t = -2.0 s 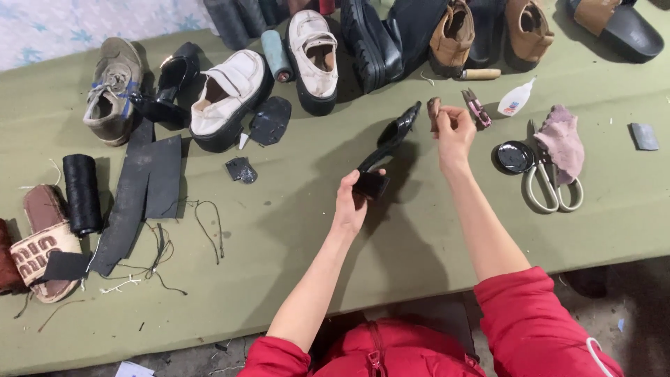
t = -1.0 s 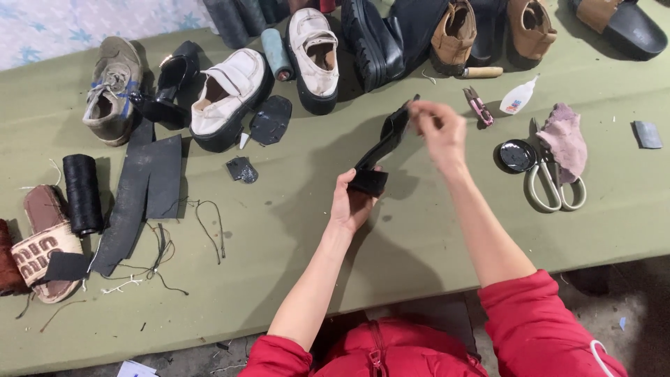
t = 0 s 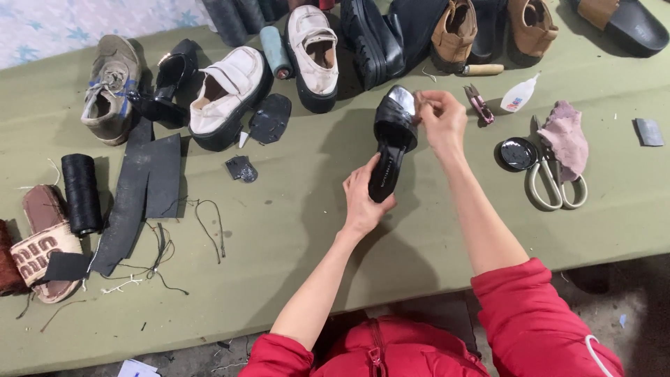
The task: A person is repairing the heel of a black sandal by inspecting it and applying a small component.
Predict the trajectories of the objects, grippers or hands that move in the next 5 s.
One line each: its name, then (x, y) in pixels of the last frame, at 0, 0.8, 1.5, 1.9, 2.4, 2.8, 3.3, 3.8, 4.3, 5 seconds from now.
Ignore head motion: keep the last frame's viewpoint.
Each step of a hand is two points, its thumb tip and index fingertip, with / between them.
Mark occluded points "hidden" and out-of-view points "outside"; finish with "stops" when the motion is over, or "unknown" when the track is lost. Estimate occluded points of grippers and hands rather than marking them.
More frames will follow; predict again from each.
black heeled sandal: (393, 141) (409, 144) (402, 137) (398, 139) (397, 137) (391, 141) (384, 143) (384, 140) (375, 137) (367, 135)
small brown strip: (419, 106) (424, 109) (441, 140) (405, 124) (412, 133) (409, 121) (409, 133) (412, 117) (418, 134) (408, 132)
left hand: (393, 198)/(378, 156) (392, 204)/(405, 168) (395, 201)/(401, 168) (394, 204)/(398, 168) (396, 207)/(396, 167) (397, 205)/(383, 162) (395, 200)/(372, 157) (378, 178)/(361, 151) (341, 167)/(354, 163) (348, 162)/(356, 153)
right hand: (426, 107)/(423, 96) (430, 102)/(426, 94) (447, 134)/(444, 126) (410, 117)/(404, 110) (413, 125)/(411, 120) (412, 110)/(409, 106) (415, 134)/(411, 127) (419, 114)/(412, 107) (413, 139)/(419, 133) (416, 137)/(409, 123)

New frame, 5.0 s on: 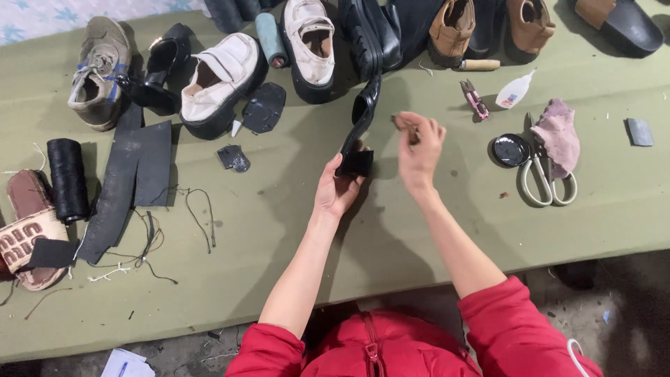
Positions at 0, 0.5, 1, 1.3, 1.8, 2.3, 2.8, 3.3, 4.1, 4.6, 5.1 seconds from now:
small brown strip: (402, 124) (370, 132) (347, 157) (355, 158) (370, 162) (385, 165) (342, 167) (347, 160) (363, 151) (391, 131) (408, 150)
left hand: (341, 152)/(349, 144) (347, 155)/(354, 138) (341, 148)/(353, 141) (350, 156)/(355, 138) (356, 161)/(362, 144) (344, 156)/(364, 141) (331, 154)/(370, 143) (334, 152)/(351, 144) (334, 150)/(357, 151) (341, 150)/(370, 151) (352, 153)/(373, 154)
right hand: (409, 129)/(403, 115) (374, 127)/(368, 120) (353, 165)/(347, 161) (362, 172)/(358, 167) (363, 177)/(362, 174) (385, 171)/(385, 175) (353, 171)/(350, 171) (360, 164)/(358, 164) (364, 155)/(364, 144) (390, 138)/(392, 134) (424, 159)/(422, 154)

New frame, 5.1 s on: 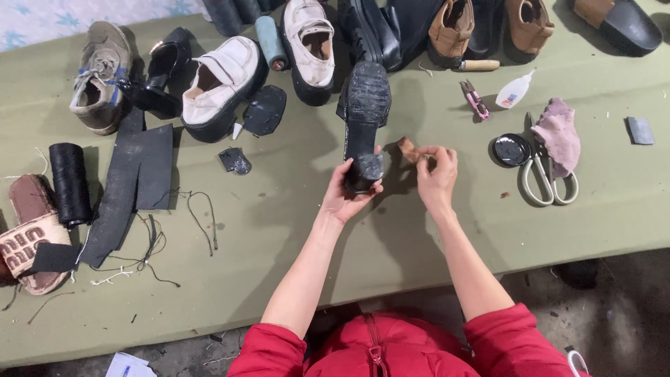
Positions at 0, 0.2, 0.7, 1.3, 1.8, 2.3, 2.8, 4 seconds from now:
black heeled sandal: (363, 126) (359, 127) (357, 145) (366, 164) (374, 157) stops
small brown strip: (407, 150) (401, 151) (428, 141) (417, 148) (417, 147) (419, 139) (422, 145) (423, 145)
small black heel piece: (234, 161) (234, 161) (234, 161) (234, 161) (234, 161) (234, 161) (232, 162) (210, 176)
left hand: (352, 154)/(373, 155) (340, 158)/(364, 163) (338, 164)/(371, 155) (342, 192)/(386, 195) (365, 193)/(404, 195) (303, 200)/(305, 188) (254, 165)/(217, 165) (218, 176)/(186, 169)
right hand: (424, 159)/(422, 154) (404, 161)/(419, 141) (433, 154)/(430, 155) (430, 155)/(428, 145) (418, 152)/(424, 144) (433, 133)/(442, 123) (442, 146)/(438, 139) (440, 148)/(432, 145)

